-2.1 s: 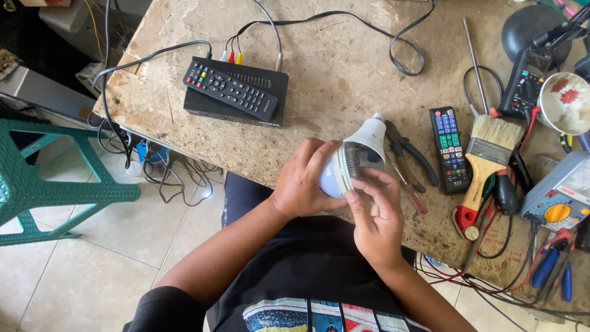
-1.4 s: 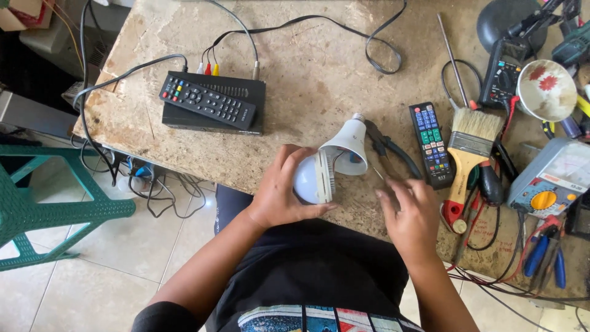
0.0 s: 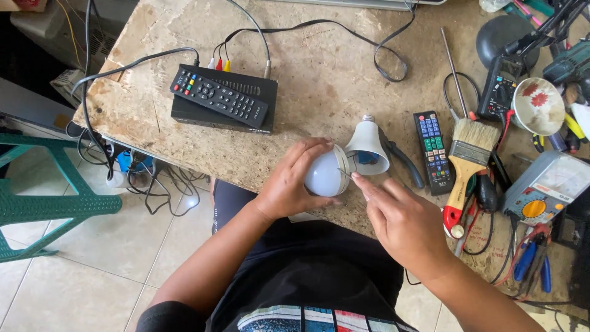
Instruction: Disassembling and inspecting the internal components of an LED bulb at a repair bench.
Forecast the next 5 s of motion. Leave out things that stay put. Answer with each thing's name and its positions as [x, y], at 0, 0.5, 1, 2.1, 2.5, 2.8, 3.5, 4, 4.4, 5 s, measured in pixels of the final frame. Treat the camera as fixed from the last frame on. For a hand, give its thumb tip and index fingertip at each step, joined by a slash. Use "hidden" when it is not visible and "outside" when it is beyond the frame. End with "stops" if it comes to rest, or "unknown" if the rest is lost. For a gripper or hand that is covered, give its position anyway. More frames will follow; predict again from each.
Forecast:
frosted bulb diffuser dome: [323, 174] [322, 175] [326, 174] [326, 175] [332, 177] [330, 176] [335, 173] [338, 170] [336, 171] [333, 173]
round LED board with heatsink: [342, 169] [342, 169] [343, 164] [343, 168] [348, 169] [346, 166] [347, 160] [348, 156] [346, 155] [343, 156]
left hand: [340, 203]/[332, 145] [341, 208]/[325, 150] [343, 205]/[325, 148] [342, 202]/[335, 147] [341, 199]/[338, 147] [339, 197]/[334, 148] [343, 193]/[331, 143] [346, 190]/[332, 142] [348, 189]/[329, 141] [342, 194]/[328, 145]
right hand: [374, 198]/[353, 176] [370, 211]/[356, 185] [370, 209]/[358, 183] [375, 192]/[357, 174] [400, 203]/[366, 178] [396, 211]/[365, 176] [373, 206]/[366, 167] [369, 190]/[357, 174] [354, 200]/[352, 173] [362, 176]/[358, 171]

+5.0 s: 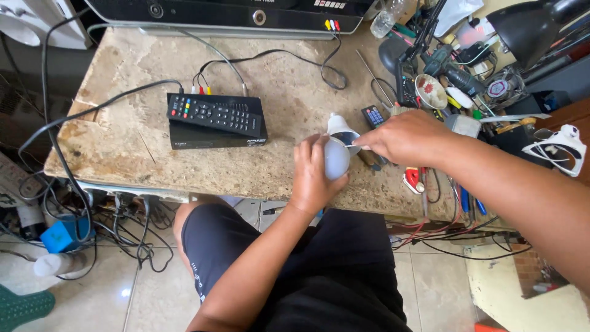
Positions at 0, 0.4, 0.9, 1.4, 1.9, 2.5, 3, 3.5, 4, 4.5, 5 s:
frosted bulb diffuser dome: [335, 160] [329, 158] [331, 161] [325, 160] [324, 157] [321, 151] [300, 142] [301, 135] [291, 147] stops
round LED board with heatsink: [339, 143] [343, 146] [343, 151] [337, 150] [337, 151] [336, 149] [340, 145] [353, 141] [356, 141] [358, 141] [362, 138]
small screwdriver with red handle: [354, 147] [374, 158] [364, 157] [365, 155] [366, 152] [356, 164] [370, 140] [382, 138] [386, 135] [393, 131] [396, 132]
left hand: [344, 176]/[327, 137] [351, 176]/[325, 138] [355, 177]/[331, 139] [352, 173]/[326, 136] [351, 176]/[319, 133] [345, 161]/[315, 124] [321, 139]/[292, 118] [324, 153]/[297, 119] [311, 159]/[277, 133] [367, 168]/[336, 131] [370, 165]/[334, 127]
right hand: [371, 144]/[361, 146] [356, 155]/[353, 148] [346, 166]/[347, 153] [343, 164]/[347, 154] [345, 158]/[346, 155] [335, 179]/[339, 154] [359, 157]/[348, 153] [378, 137]/[359, 138] [381, 136]/[362, 137] [383, 131]/[372, 140] [390, 126]/[373, 133]

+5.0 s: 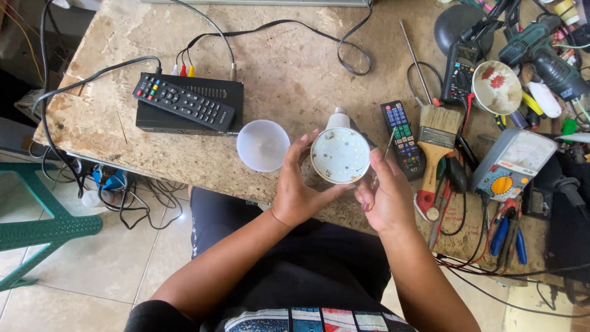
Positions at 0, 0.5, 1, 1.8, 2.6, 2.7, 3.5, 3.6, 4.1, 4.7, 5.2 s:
round LED board with heatsink: [340, 155] [338, 151] [339, 155] [337, 154] [336, 152] [336, 152] [329, 163] [324, 166] [314, 166] [301, 165] [300, 165]
white bulb housing with screw base: [338, 120] [338, 120] [338, 120] [338, 120] [338, 120] [338, 120] [338, 120] [338, 120] [338, 120] [341, 131] [334, 132]
small screwdriver with red handle: [385, 155] [390, 163] [388, 161] [385, 159] [389, 162] [391, 161] [381, 173] [381, 174] [386, 156] [383, 170] [383, 170]
left hand: [348, 187]/[303, 137] [347, 177]/[306, 143] [347, 177]/[314, 153] [345, 177]/[309, 149] [345, 178]/[302, 140] [346, 179]/[302, 141] [341, 186]/[316, 130] [338, 185]/[312, 136] [332, 184]/[301, 158] [314, 186]/[288, 154] [314, 185]/[286, 148]
right hand: [375, 148]/[360, 150] [364, 174]/[369, 153] [357, 170]/[365, 157] [355, 170]/[365, 156] [364, 167]/[368, 157] [367, 169]/[369, 159] [338, 186]/[353, 161] [343, 185]/[353, 164] [377, 178]/[381, 156] [341, 165]/[347, 155] [332, 171]/[327, 171]

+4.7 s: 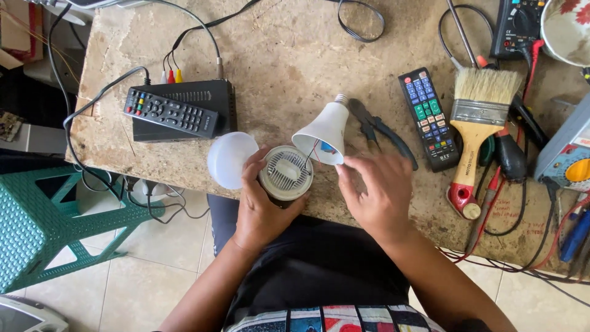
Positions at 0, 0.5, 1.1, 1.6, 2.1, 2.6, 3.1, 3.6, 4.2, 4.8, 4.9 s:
round LED board with heatsink: [287, 172] [284, 173] [282, 175] [279, 177] [278, 179] [295, 176] [311, 169] [299, 154] [290, 151] stops
left hand: [306, 193]/[267, 164] [306, 192]/[264, 157] [303, 195]/[262, 160] [301, 197]/[258, 163] [300, 201]/[259, 169] [324, 200]/[270, 160] [316, 201]/[275, 149] [298, 192]/[249, 136] [288, 187]/[236, 133] [287, 188]/[240, 133] [287, 188]/[241, 133]
right hand: [332, 169]/[338, 158] [326, 174]/[322, 174] [330, 187]/[329, 184] [327, 190]/[324, 185] [332, 190]/[327, 187] [330, 191]/[330, 176] [344, 189]/[346, 178] [329, 178]/[330, 167] [319, 176]/[323, 165] [321, 174]/[321, 163] [323, 173]/[322, 162]

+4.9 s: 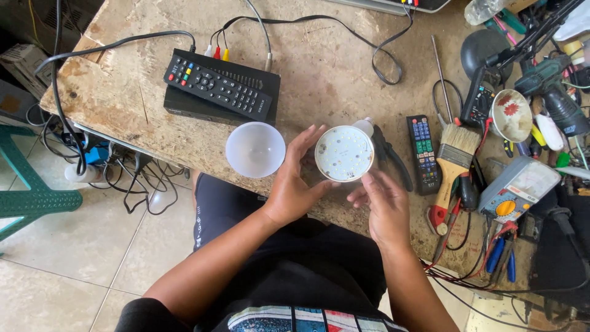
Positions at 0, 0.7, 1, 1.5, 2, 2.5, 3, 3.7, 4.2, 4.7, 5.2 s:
left hand: [337, 185]/[313, 126] [333, 184]/[313, 126] [335, 184]/[308, 126] [339, 184]/[311, 135] [340, 184]/[317, 143] [339, 183]/[313, 139] [339, 185]/[321, 144] [341, 184]/[326, 149] [341, 185]/[326, 149] [344, 183]/[321, 143] [345, 183]/[332, 151]
right hand: [366, 177]/[361, 169] [363, 179]/[362, 169] [361, 178]/[358, 169] [359, 177]/[370, 161] [355, 178]/[357, 160] [353, 179]/[360, 160] [362, 172]/[362, 164] [373, 162]/[375, 154] [376, 163]/[376, 155] [385, 167]/[383, 156] [380, 169]/[381, 152]

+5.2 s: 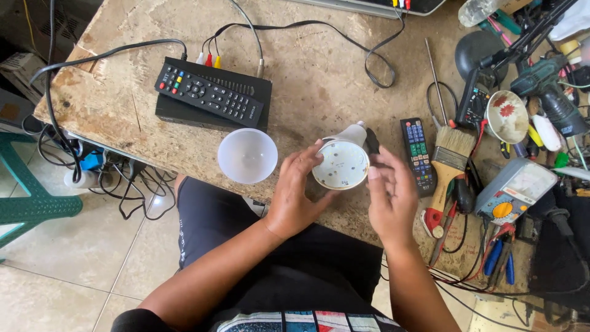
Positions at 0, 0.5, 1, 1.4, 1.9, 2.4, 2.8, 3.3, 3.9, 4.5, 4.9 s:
frosted bulb diffuser dome: [247, 156] [247, 156] [247, 156] [247, 156] [247, 156] [296, 142] [312, 99] [315, 95] stops
round LED board with heatsink: [340, 165] [328, 194] [316, 194] [322, 193] [315, 190] [336, 177] [356, 178] [363, 166] [366, 168] [348, 174] [339, 172]
left hand: [338, 189]/[323, 157] [313, 188]/[337, 184] [292, 197]/[302, 177] [294, 200]/[306, 179] [285, 186]/[262, 169] [319, 166]/[290, 127] [319, 128]/[307, 81] [358, 201]/[342, 143] [356, 196]/[344, 145] [356, 201]/[344, 145] [344, 200]/[339, 145]
right hand: [372, 174]/[373, 157] [352, 205]/[349, 189] [319, 228]/[337, 202] [311, 221]/[337, 190] [312, 220]/[337, 187] [322, 203]/[351, 163] [360, 201]/[362, 167] [396, 163]/[354, 158] [398, 165]/[361, 161] [368, 184]/[345, 165] [373, 145]/[379, 133]

